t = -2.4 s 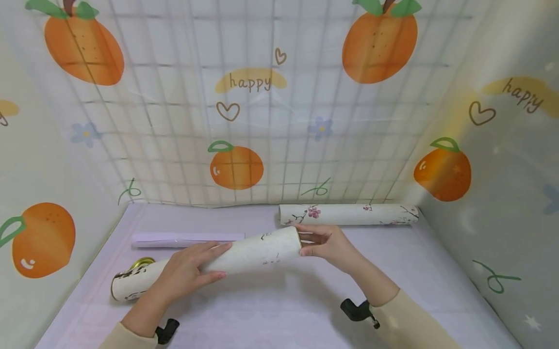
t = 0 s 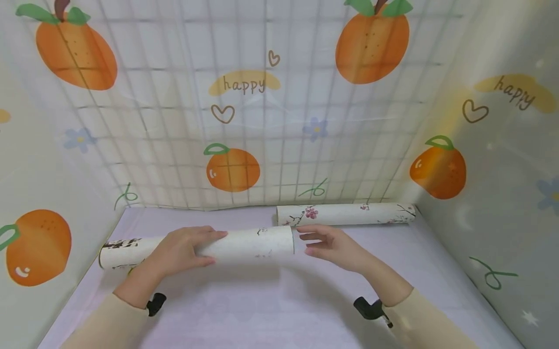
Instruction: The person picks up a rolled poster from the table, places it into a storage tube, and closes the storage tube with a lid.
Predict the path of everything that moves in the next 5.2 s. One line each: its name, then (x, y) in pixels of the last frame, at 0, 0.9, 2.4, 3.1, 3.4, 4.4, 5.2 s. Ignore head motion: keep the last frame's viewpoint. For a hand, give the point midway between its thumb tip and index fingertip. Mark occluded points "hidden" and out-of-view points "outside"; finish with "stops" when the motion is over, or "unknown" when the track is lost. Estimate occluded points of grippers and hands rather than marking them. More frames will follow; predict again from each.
white floral storage tube: (197, 249) (188, 224) stops
left hand: (241, 246) (233, 221) (231, 216) (231, 216) (228, 215) (229, 231) (226, 238)
right hand: (318, 238) (341, 226) (348, 204) (347, 207) (344, 208) (338, 214) (331, 217)

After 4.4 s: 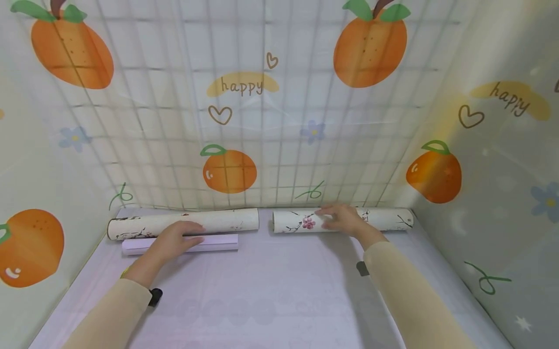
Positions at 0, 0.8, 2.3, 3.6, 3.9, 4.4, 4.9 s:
white floral storage tube: (343, 219) (341, 224) (345, 240) (338, 246) (338, 245) (334, 246) (330, 247)
rolled lavender poster: (181, 244) (181, 244) (178, 244) (192, 241) (193, 241) (197, 241) (207, 244)
left hand: (225, 233) (222, 240) (220, 242) (233, 242) (234, 242) (235, 242) (244, 243)
right hand: (335, 217) (327, 220) (330, 231) (326, 240) (324, 240) (322, 240) (319, 241)

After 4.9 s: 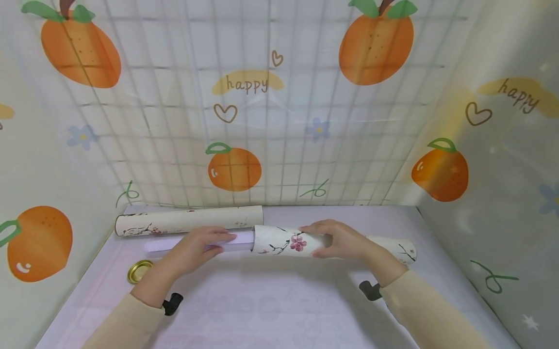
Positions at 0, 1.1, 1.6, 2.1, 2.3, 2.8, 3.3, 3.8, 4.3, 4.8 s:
rolled lavender poster: (212, 241) (217, 242) (219, 242) (223, 242) (224, 242) (227, 241) (230, 243) (233, 245) (242, 246) (245, 247)
left hand: (249, 241) (257, 243) (259, 244) (259, 243) (255, 241) (226, 239) (213, 242) (218, 246) (232, 245) (241, 246)

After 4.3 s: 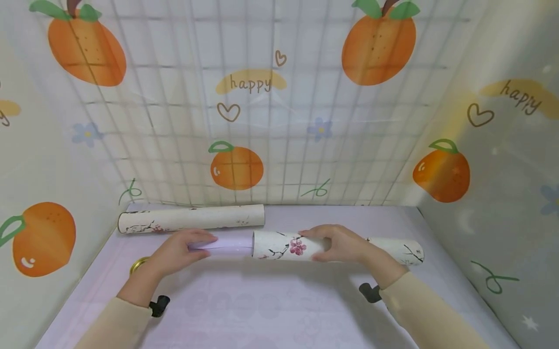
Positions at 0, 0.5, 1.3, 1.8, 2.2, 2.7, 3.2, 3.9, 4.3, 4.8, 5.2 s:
left hand: (234, 244) (243, 245) (233, 237) (232, 240) (238, 242) (246, 243) (252, 244) (260, 243) (266, 244) stops

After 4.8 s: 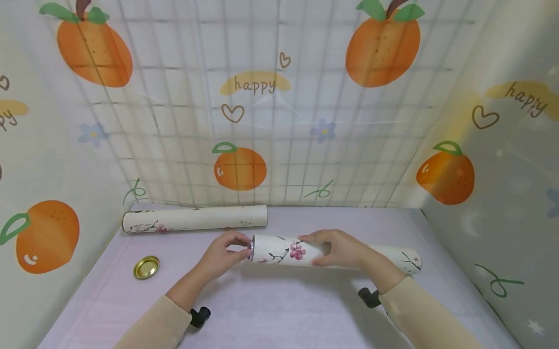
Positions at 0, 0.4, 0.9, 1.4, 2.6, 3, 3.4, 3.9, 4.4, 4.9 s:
left hand: (271, 244) (272, 245) (272, 245) (260, 245) (209, 243) (190, 248) (185, 257) (181, 262) stops

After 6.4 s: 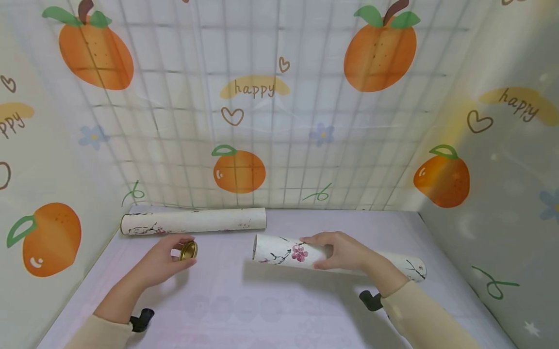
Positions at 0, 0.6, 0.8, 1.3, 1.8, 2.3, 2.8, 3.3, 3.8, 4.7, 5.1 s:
round gold lid: (188, 251) (212, 246) (220, 246) (234, 244) (242, 242) (247, 243) stops
left hand: (217, 247) (238, 242) (245, 242) (257, 241) (264, 240) (269, 240) stops

